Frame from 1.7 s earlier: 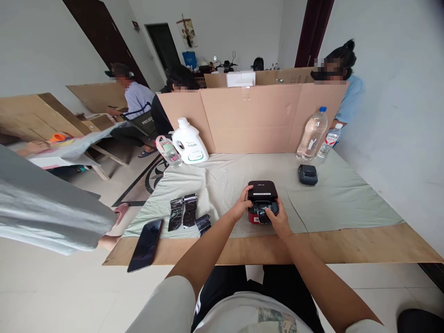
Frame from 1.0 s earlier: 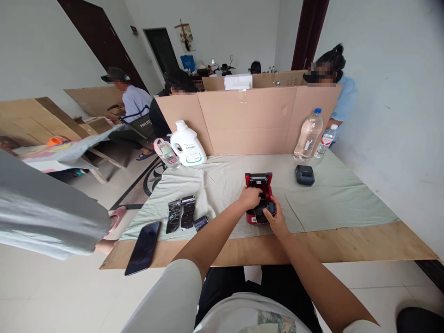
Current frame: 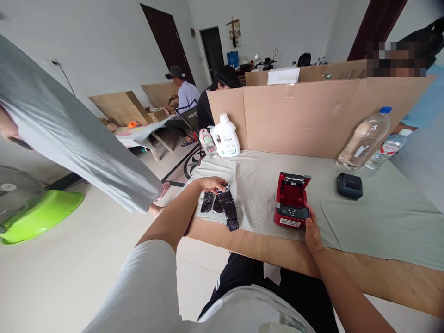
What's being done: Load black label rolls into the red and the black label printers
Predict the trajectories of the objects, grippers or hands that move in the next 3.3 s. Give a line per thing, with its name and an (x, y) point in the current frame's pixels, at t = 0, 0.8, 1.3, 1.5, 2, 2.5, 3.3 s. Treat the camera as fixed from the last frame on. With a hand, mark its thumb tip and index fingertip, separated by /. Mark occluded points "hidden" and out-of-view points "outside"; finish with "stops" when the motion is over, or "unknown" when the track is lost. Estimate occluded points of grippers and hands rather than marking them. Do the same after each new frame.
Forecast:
black label roll with long tail: (207, 202) (207, 202) (205, 199) (242, 204) (294, 202) (290, 206) hidden
left hand: (233, 184)/(231, 181) (214, 187)/(216, 182) (211, 192)/(212, 188) (243, 197)/(248, 189) (292, 197)/(297, 192) (291, 203)/(289, 199) (289, 191)/(295, 192)
right hand: (309, 218)/(306, 205) (308, 219)/(307, 206) (312, 218)/(316, 205) (298, 219)/(303, 200) (295, 215)/(296, 209) (291, 214)/(291, 210) (290, 216)/(290, 214)

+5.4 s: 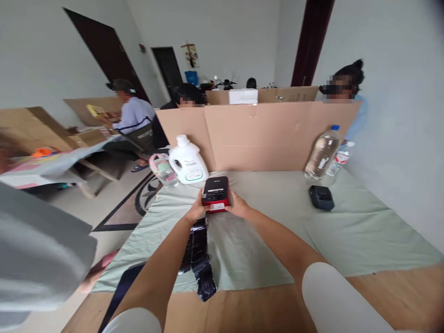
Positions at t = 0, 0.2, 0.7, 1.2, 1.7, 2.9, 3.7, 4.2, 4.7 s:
small black label printer: (321, 197) (321, 197) (308, 200) (270, 235) (270, 243) (269, 244) (273, 241) stops
left hand: (215, 204)/(205, 188) (211, 209)/(202, 199) (273, 283)/(277, 261) (258, 260)/(262, 248) (256, 243)/(260, 237) unknown

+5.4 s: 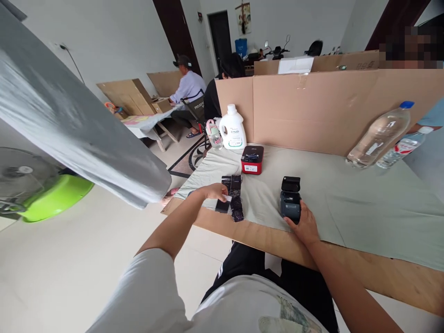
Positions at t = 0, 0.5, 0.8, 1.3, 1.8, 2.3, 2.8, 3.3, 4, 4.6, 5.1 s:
small black label printer: (291, 202) (291, 202) (291, 201) (291, 199) (293, 199) (293, 199) (293, 199) (295, 203) (294, 205) (290, 201) (299, 197)
black label roll with short tail: (237, 210) (237, 210) (237, 210) (258, 210) (286, 206) (321, 194) (318, 195) hidden hidden hidden hidden
small black and white label roll: (223, 204) (215, 208) stops
left hand: (226, 202)/(227, 199) (237, 201)/(234, 198) (239, 207)/(237, 201) (238, 209)/(245, 201) (253, 211)/(256, 201) (288, 197)/(295, 193) (292, 196)/(293, 195) (292, 186)/(295, 190) (290, 202)/(295, 199) (278, 202)/(282, 193) (278, 219)/(283, 210)
right hand: (286, 217)/(302, 200) (286, 217)/(302, 200) (286, 216)/(302, 200) (286, 216)/(292, 203) (259, 218)/(262, 205) (292, 208)/(290, 205) (291, 207)/(290, 205) (291, 211)/(291, 209) (290, 213)/(295, 196) (284, 212)/(295, 195) (290, 206)/(301, 191)

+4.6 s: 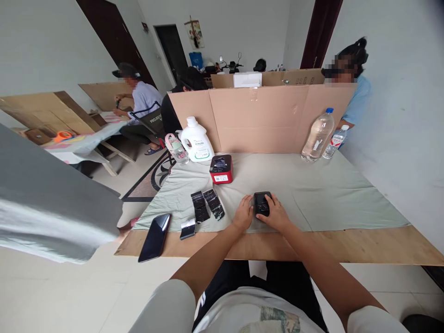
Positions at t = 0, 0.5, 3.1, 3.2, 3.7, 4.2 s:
red label printer: (221, 169) (221, 169) (266, 199) (266, 200) (267, 200) (266, 196)
small black label printer: (262, 203) (268, 198) (314, 174) stops
left hand: (251, 207)/(254, 197) (254, 223)/(258, 213) (255, 198)/(252, 189) (255, 199)/(252, 186) (255, 202)/(258, 185) (259, 186)/(254, 175)
right hand: (258, 215)/(266, 196) (263, 207)/(270, 191) unknown

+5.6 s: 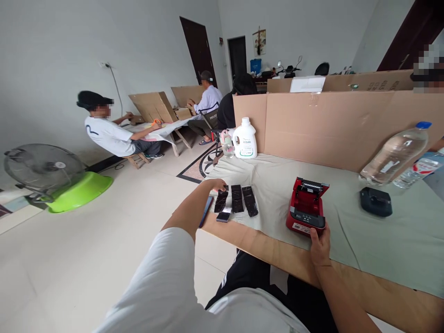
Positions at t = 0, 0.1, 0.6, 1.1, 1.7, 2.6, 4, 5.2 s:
red label printer: (307, 208) (307, 208) (307, 209) (308, 205) (308, 205) (308, 205) (308, 210) (277, 172)
black label roll with long tail: (221, 199) (224, 198) (227, 192) stops
black label roll with long tail: (250, 201) (250, 201) (250, 200) (286, 203) (317, 219) (306, 211) hidden (275, 172)
left hand: (238, 179)/(239, 176) (237, 180)/(237, 178) (251, 191)/(251, 186) (283, 202)/(286, 198) (314, 220)/(316, 213) (310, 212)/(309, 206) (300, 230)/(308, 209) (267, 181)/(271, 167)
right hand: (313, 228)/(321, 217) (313, 228)/(322, 217) (312, 228)/(321, 218) (305, 229)/(318, 213) (307, 232)/(306, 225) (304, 221)/(303, 215) (312, 227)/(310, 208) (276, 182)/(287, 168)

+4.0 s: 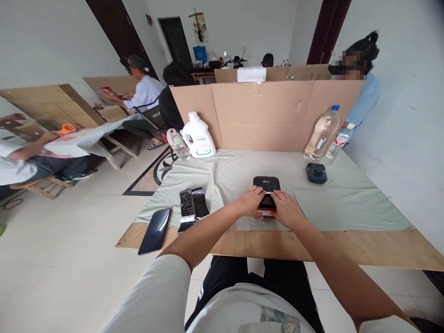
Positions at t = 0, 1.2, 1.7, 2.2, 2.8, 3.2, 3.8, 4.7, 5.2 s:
red label printer: (266, 196) (235, 166) (219, 165) stops
small black label printer: (316, 173) (316, 173) (316, 173) (312, 171) (265, 191) (263, 197) (263, 197) (264, 195) (265, 193)
black label roll with long tail: hidden (233, 167) (217, 164) (219, 158) stops
left hand: (262, 216)/(267, 196) (227, 177)/(229, 163) (214, 174)/(216, 163) (235, 184)/(239, 179) (257, 192)/(261, 192) (254, 194)/(255, 195) (257, 195)/(256, 195) (254, 193)/(255, 191) (268, 191)/(266, 189)
right hand: (272, 210)/(268, 194) (236, 177)/(245, 160) (227, 176)/(233, 164) (305, 174)/(323, 165) (257, 198)/(271, 186) (260, 210)/(262, 195) (261, 210)/(262, 196) (270, 182)/(269, 180) (264, 206)/(270, 192)

